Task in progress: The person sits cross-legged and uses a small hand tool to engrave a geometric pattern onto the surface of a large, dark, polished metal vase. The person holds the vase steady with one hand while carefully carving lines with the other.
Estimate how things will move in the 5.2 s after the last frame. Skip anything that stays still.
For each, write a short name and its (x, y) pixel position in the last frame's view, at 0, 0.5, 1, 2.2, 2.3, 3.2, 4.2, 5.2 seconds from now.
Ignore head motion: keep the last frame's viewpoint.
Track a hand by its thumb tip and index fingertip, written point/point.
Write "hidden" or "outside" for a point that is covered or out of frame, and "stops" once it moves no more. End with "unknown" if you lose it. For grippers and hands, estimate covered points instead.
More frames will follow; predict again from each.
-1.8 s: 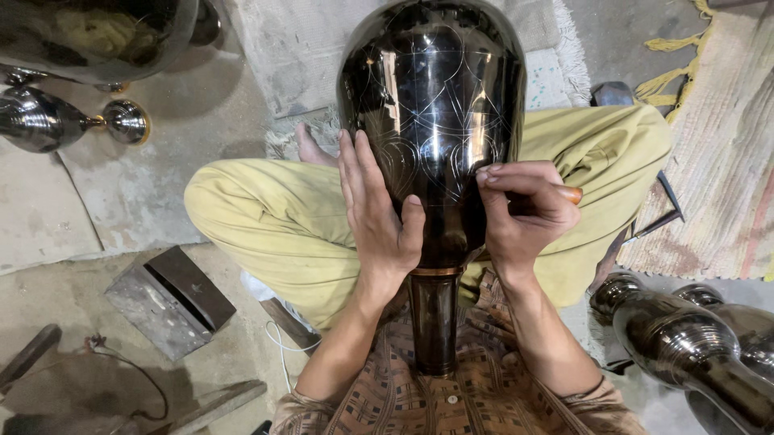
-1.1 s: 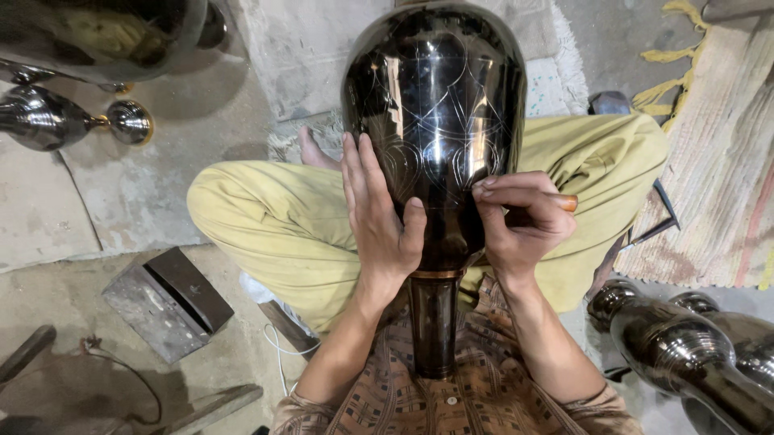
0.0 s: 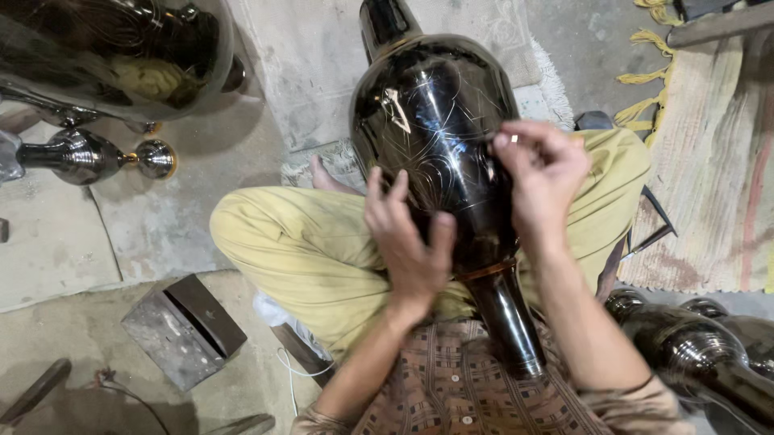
large dark engraved metal vase: (443, 157) (450, 151) (450, 141) (438, 136) (438, 135) (434, 137) (430, 138) (427, 138)
orange-handled engraving tool: (538, 140) (538, 174) (541, 178) (528, 172) (525, 172) (517, 176) stops
left hand: (441, 212)/(400, 176) (417, 160)/(385, 114) (416, 162)/(385, 114) (413, 157)/(381, 110) stops
right hand: (500, 146)/(504, 134) (500, 162)/(510, 153) (504, 165)/(507, 158) (489, 160)/(490, 154) (486, 161)/(485, 155) (478, 165)/(478, 162) (477, 166)/(475, 163) (475, 165)/(471, 165)

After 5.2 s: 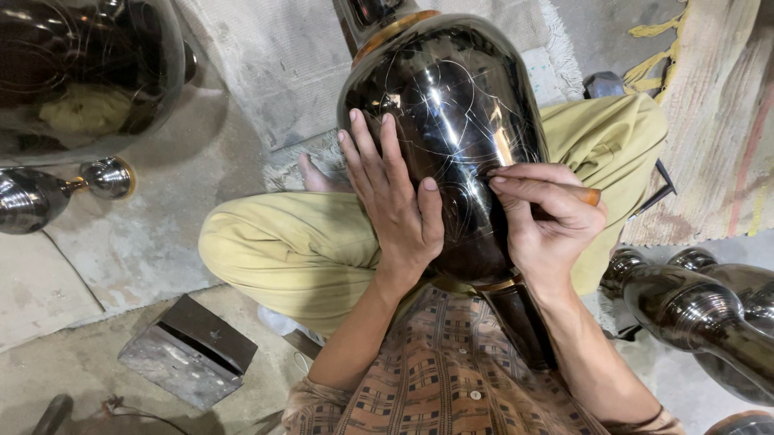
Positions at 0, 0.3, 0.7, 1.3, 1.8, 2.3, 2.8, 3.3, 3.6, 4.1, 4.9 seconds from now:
large dark engraved metal vase: (446, 152) (445, 152) (456, 162) (469, 173) (473, 177) (483, 155) (481, 146) (484, 143) (486, 142) (479, 144) (479, 144)
orange-handled engraving tool: (547, 187) (547, 188) (560, 174) (578, 186) (571, 193) (574, 174) (575, 177) (574, 174) (571, 173) stops
right hand: (501, 177)/(498, 178) (503, 177)/(500, 179) (534, 171)/(547, 165) (554, 183)/(563, 175) (540, 192)/(549, 184) (536, 162)/(548, 156) (534, 166)/(547, 160) (534, 164)/(544, 159) (526, 165)/(537, 160) (524, 165)/(535, 161) (521, 167)/(530, 165)

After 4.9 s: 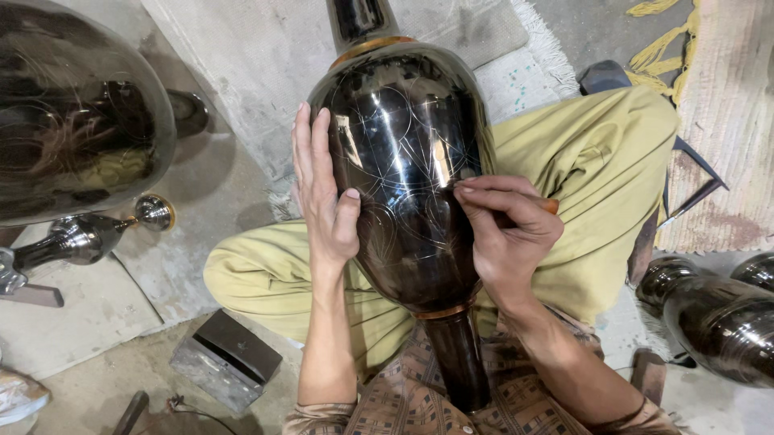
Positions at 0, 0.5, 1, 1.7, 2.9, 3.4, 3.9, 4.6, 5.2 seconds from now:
large dark engraved metal vase: (406, 175) (406, 175) (408, 173) (417, 197) (399, 207) (384, 199) stops
orange-handled engraving tool: (508, 197) (507, 196) (509, 196) (633, 191) (499, 192) (475, 196) (470, 200) (468, 192) (466, 186)
left hand: (353, 185)/(320, 108) (355, 186)/(321, 110) (355, 184)/(320, 108) (378, 210)/(335, 126) (418, 268)/(329, 224) (408, 264)/(322, 224) stops
right hand: (460, 192)/(463, 191) (462, 191)/(465, 190) (461, 193)/(465, 194) (599, 181)/(608, 173) (450, 202)/(451, 190) (428, 191)/(433, 188) (423, 193)/(424, 196) stops

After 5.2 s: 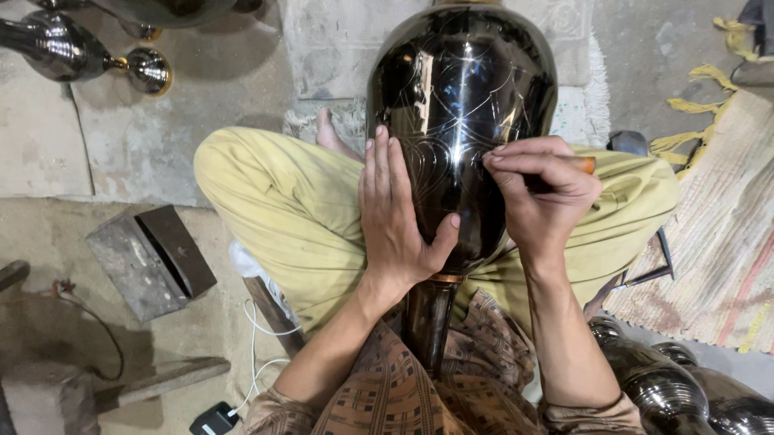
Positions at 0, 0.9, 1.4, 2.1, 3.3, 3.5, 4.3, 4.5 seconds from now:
large dark engraved metal vase: (458, 140) (464, 148) (469, 154) (472, 157) (474, 154) (474, 154) (475, 150) (472, 147)
orange-handled engraving tool: (541, 162) (539, 162) (541, 165) (542, 165) (549, 175) (548, 177) (586, 224) (586, 221)
left hand: (455, 213)/(387, 140) (456, 214)/(390, 142) (458, 213)/(392, 145) (457, 213)/(392, 149) (461, 213)/(395, 145) (460, 212)/(393, 144) (451, 222)/(388, 138) (389, 172)/(366, 117)
right hand: (491, 156)/(495, 159) (493, 162)/(496, 165) (495, 167)/(497, 172) (497, 172)/(500, 179) (503, 188)/(510, 196) (504, 191)/(511, 201) (553, 222)/(566, 217) (568, 221)/(579, 193)

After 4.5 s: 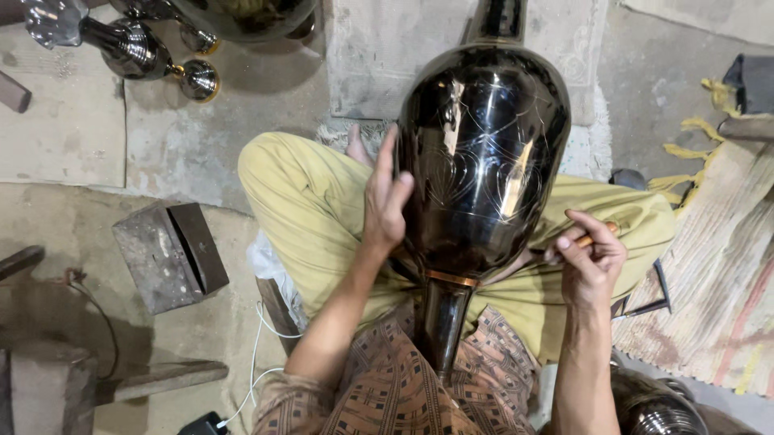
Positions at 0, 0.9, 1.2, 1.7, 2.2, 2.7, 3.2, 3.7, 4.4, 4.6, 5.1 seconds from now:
orange-handled engraving tool: (578, 242) (595, 191) (585, 173) (585, 124) (581, 154) (550, 136) (546, 135) (548, 137) (537, 130) (545, 136) (552, 147)
left hand: (405, 174)/(389, 127) (542, 336)/(547, 314) (407, 146)/(397, 109) (396, 141)/(399, 107) (400, 146)/(393, 106) (471, 102)/(469, 51) (469, 100)/(465, 53) stops
right hand: (562, 241)/(572, 216) (582, 167)/(578, 159) (584, 148)/(572, 142) (559, 109)/(559, 101) (540, 163)/(555, 126) (505, 157)/(506, 132) (503, 154)/(504, 146) (504, 153)/(505, 147) (502, 156)/(495, 146) (507, 156)/(502, 150) (509, 160)/(507, 153)

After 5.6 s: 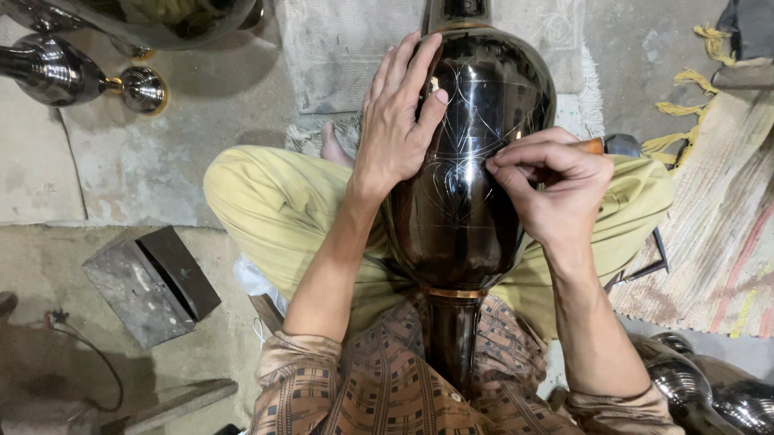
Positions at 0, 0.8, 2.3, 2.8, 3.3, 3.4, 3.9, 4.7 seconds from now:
orange-handled engraving tool: (547, 155) (550, 177) (543, 205) (538, 217) (530, 223) (530, 224) (530, 228) (524, 232)
right hand: (499, 165)/(501, 158) (503, 174)/(505, 171) (492, 190)/(499, 194) (488, 198)/(493, 203) (484, 206)/(487, 211) (484, 206)/(487, 213) (485, 208)/(488, 215) (480, 215)/(479, 222)

